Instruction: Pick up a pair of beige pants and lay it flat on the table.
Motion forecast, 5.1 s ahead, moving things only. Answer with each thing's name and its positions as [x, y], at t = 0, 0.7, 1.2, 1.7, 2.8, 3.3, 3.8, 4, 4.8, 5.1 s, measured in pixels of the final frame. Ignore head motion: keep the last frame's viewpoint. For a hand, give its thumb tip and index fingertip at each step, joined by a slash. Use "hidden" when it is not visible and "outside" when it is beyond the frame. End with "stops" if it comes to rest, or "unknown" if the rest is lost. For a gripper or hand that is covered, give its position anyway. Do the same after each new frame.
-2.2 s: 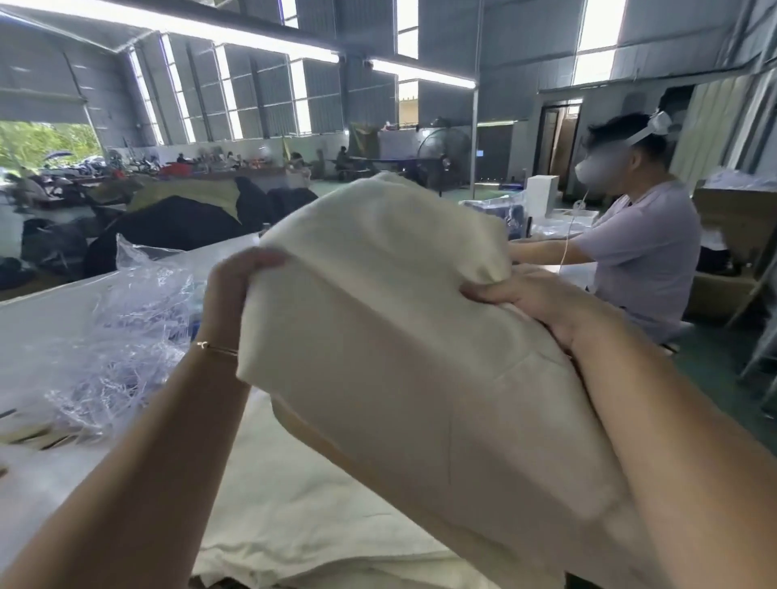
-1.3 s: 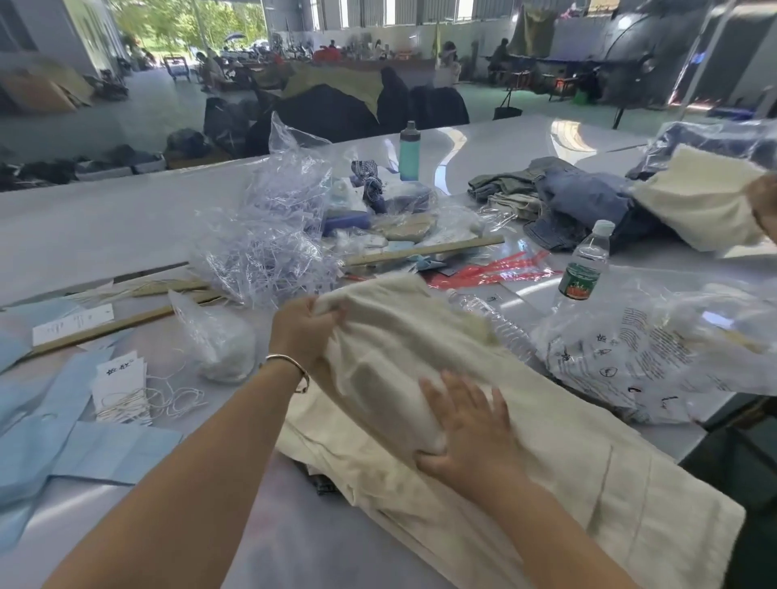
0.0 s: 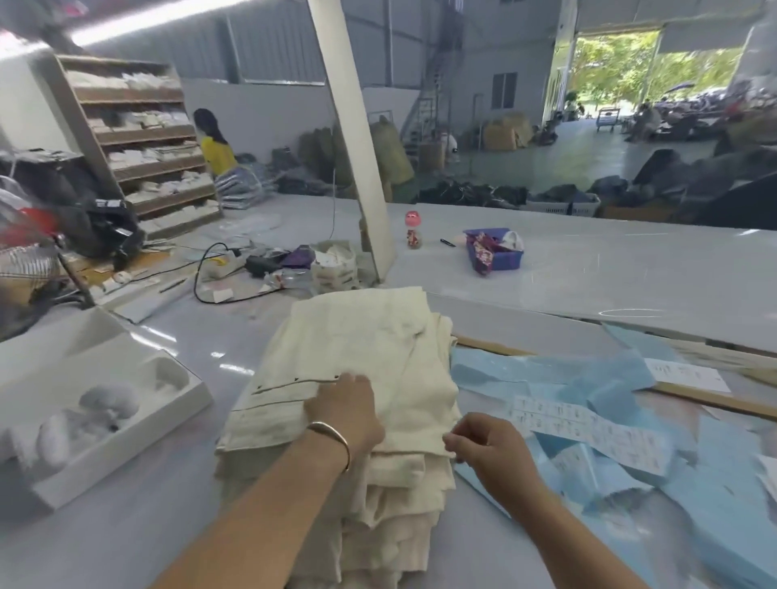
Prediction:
beige pants with studded pocket: [340, 358] [351, 397] [380, 430] [376, 452] hidden hidden hidden hidden hidden hidden
left hand: [373, 421]/[359, 378] [345, 376]/[332, 393] [316, 381]/[330, 380] [297, 436]/[310, 444] unknown
right hand: [445, 441]/[453, 453] [374, 350]/[361, 355] [493, 344]/[408, 357] [453, 374]/[453, 369] unknown

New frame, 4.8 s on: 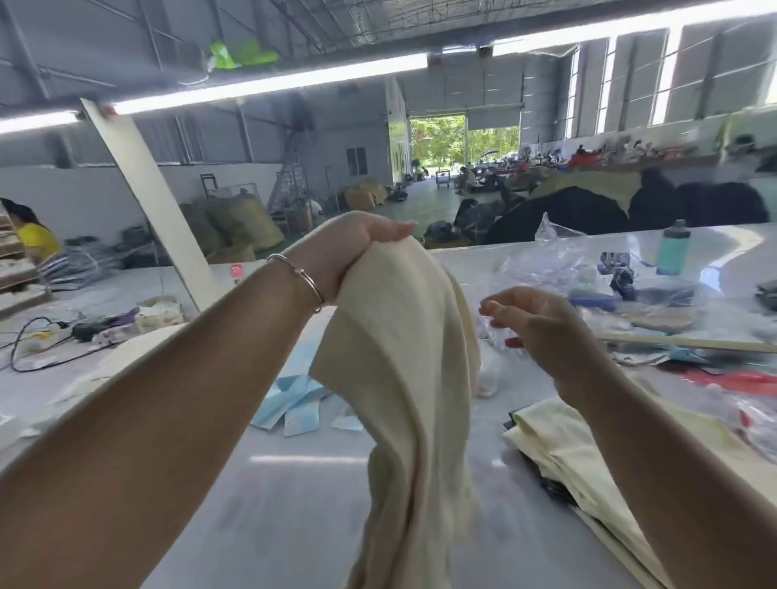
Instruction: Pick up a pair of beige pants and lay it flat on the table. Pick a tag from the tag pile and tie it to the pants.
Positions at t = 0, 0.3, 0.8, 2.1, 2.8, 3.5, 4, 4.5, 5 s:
beige pants with studded pocket: [410, 395] [403, 330] [331, 511] [331, 461] [320, 467] [343, 468] [344, 462] [337, 469] [337, 483]
left hand: [414, 232]/[416, 258] [312, 197]/[348, 201] [216, 535]/[202, 527] [260, 502]/[253, 478] [381, 452]/[378, 447] [360, 445]/[368, 439] [338, 415]/[341, 417] [328, 406]/[334, 401] [331, 405]/[339, 400]
right hand: [488, 305]/[480, 310] [470, 296]/[459, 292] [338, 534]/[355, 529] [372, 390]/[365, 380] [403, 452]/[395, 447] [440, 409]/[445, 401] [433, 408]/[436, 406] [413, 432]/[411, 440] [418, 442]/[413, 444]

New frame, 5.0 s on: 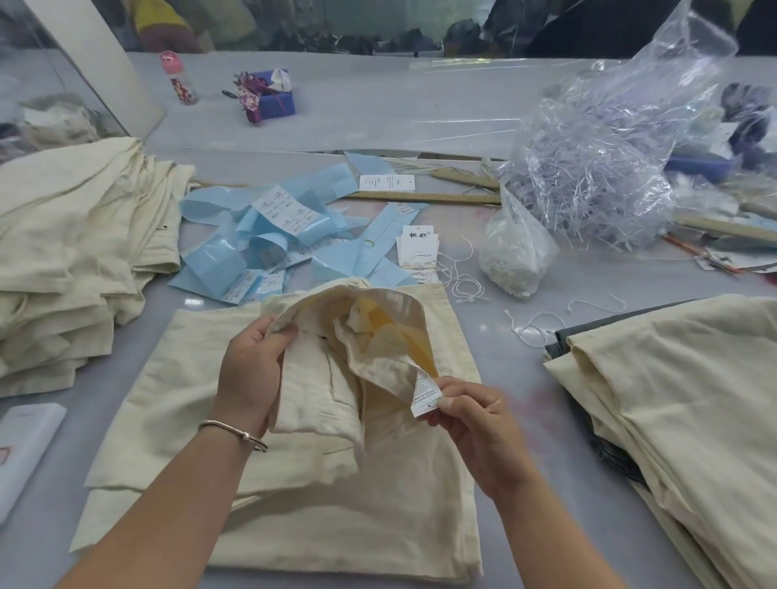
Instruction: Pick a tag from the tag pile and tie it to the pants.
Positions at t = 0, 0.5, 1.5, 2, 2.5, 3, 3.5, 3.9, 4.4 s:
beige pants with studded pocket: [303, 437] [285, 405] [316, 361] stops
blue strip of white stickers: [287, 210] [287, 210] [287, 210] [274, 222] [259, 218] [271, 232] [286, 235] [298, 233] [311, 218]
small white size sticker: hidden hidden hidden hidden hidden hidden [244, 246] [247, 240] [167, 196]
left hand: [293, 324]/[306, 322] [370, 415]/[377, 407] [281, 328]/[289, 324] [284, 315]/[284, 308] [234, 233]/[228, 229] [231, 241]/[226, 217] [253, 241]/[259, 247] [239, 222]/[244, 233] [130, 174]/[156, 214]
right hand: [434, 403]/[427, 411] [435, 302]/[431, 308] [299, 231]/[316, 201] [289, 245]/[306, 250] [247, 232]/[258, 240] [257, 255]/[258, 251] [260, 264]/[254, 258] [265, 262]/[256, 259] [285, 220]/[308, 221]

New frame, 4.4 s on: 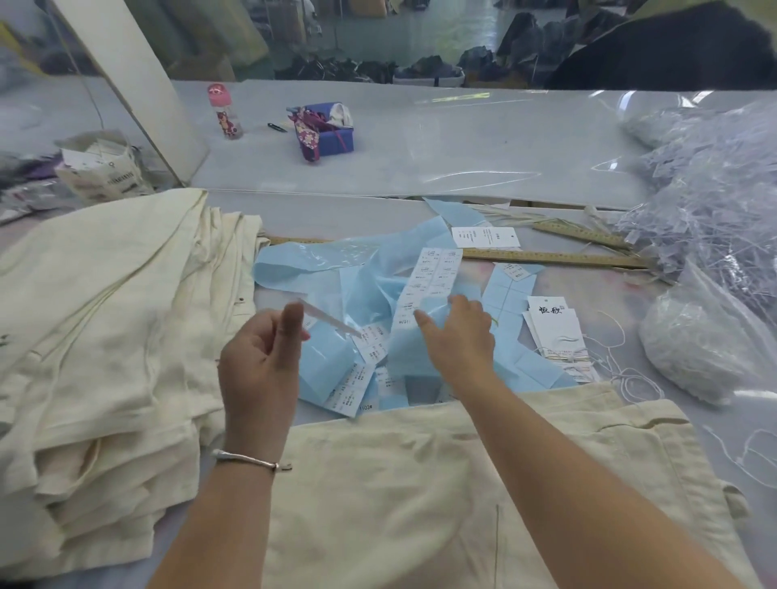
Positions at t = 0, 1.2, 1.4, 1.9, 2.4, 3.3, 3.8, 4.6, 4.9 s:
small white size sticker: [330, 318] outside [765, 503] [567, 329] [536, 336] [547, 253] [740, 309] outside outside
white hang tag with translucent cover: [557, 328] [557, 328] [557, 328] [557, 328] [552, 326] [656, 314] outside outside outside
left hand: [294, 298]/[304, 338] outside [733, 500]/[729, 501] [559, 334]/[564, 341] [527, 339]/[531, 345] [623, 347]/[557, 263] outside/[765, 323] outside outside
right hand: [423, 310]/[445, 308] outside outside [589, 308]/[587, 302] [544, 303]/[556, 299] [650, 264]/[672, 274] outside outside outside

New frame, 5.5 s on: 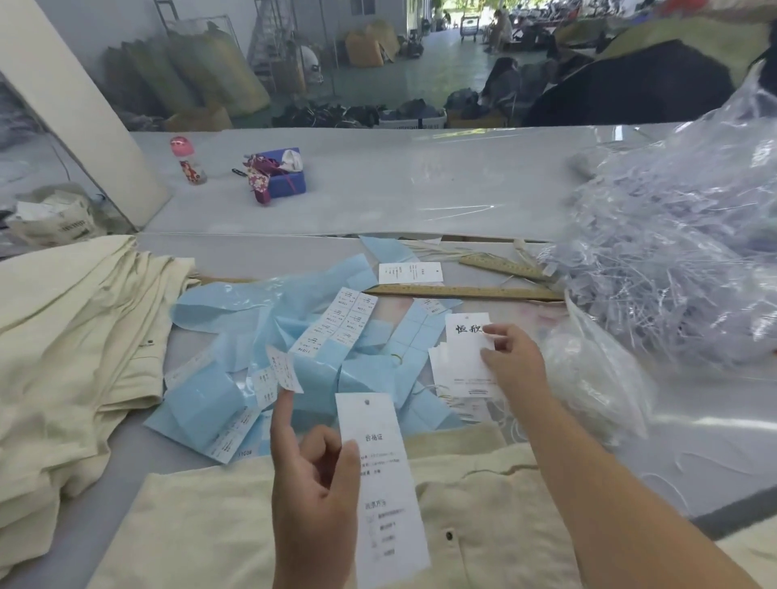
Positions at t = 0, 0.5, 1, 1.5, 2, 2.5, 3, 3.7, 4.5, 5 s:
small white size sticker: [284, 369] [291, 367] [358, 565] outside outside outside outside outside outside outside
white hang tag with translucent cover: [381, 488] [392, 510] outside outside outside outside outside outside outside outside
white hang tag: [471, 350] [461, 369] stops
thin white tag string: [637, 502] [637, 502] [637, 502] [637, 502] [637, 502] [637, 502] [637, 502] [637, 502] [637, 502] [618, 502]
left hand: [352, 448]/[294, 392] [372, 446]/[310, 374] outside/[382, 545] outside outside outside unknown
right hand: [488, 354]/[482, 331] [424, 477]/[419, 420] outside outside outside outside outside unknown

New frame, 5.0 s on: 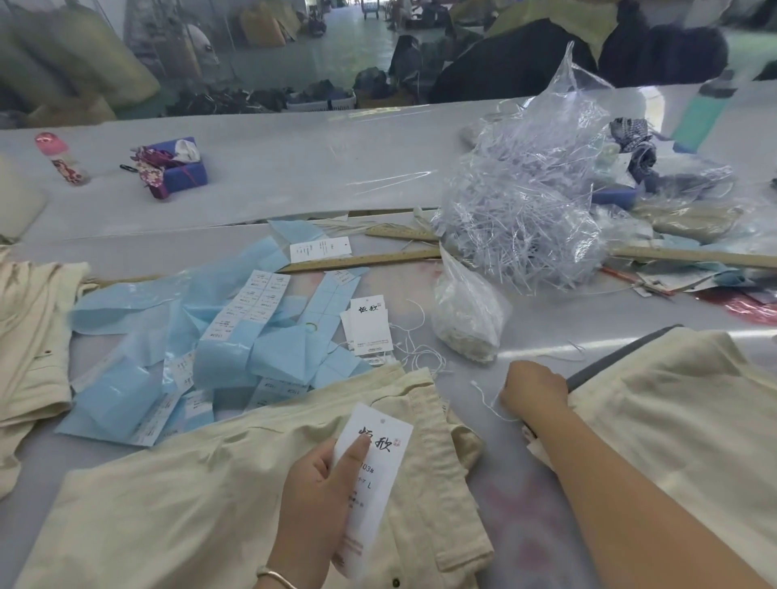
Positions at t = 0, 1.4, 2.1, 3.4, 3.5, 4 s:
small white size sticker: [365, 486] outside outside hidden hidden [510, 470]
white hang tag with translucent cover: [365, 488] outside outside outside [573, 578] [514, 472]
thin white tag string: [493, 401] [467, 452] outside [561, 458] [548, 436] [460, 527]
left hand: [366, 438]/[373, 456] outside outside [396, 490]/[405, 493] [396, 485]/[400, 486] [459, 553]/[454, 545]
right hand: [509, 385]/[512, 388] [477, 439]/[498, 425] outside [562, 448]/[563, 456] [558, 414]/[557, 417] [469, 567]/[467, 564]

